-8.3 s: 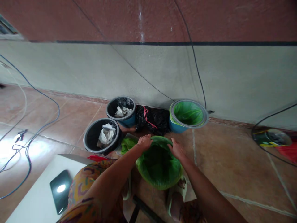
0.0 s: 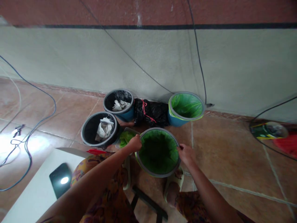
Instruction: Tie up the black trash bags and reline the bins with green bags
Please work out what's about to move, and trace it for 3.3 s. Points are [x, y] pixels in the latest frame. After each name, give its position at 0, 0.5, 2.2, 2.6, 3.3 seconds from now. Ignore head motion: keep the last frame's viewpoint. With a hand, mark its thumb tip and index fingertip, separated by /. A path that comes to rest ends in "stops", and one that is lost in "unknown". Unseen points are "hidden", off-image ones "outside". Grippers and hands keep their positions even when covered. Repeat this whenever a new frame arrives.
right hand: [178, 147]/[178, 146] [177, 147]/[177, 147] [150, 136]/[148, 137] [159, 133]/[157, 131] [163, 146]/[162, 142]

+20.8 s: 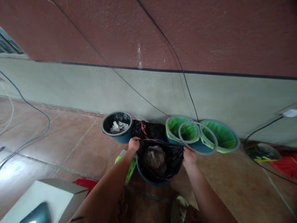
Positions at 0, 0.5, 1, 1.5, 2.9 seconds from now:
left hand: [138, 141]/[141, 140] [139, 158]/[139, 157] unknown

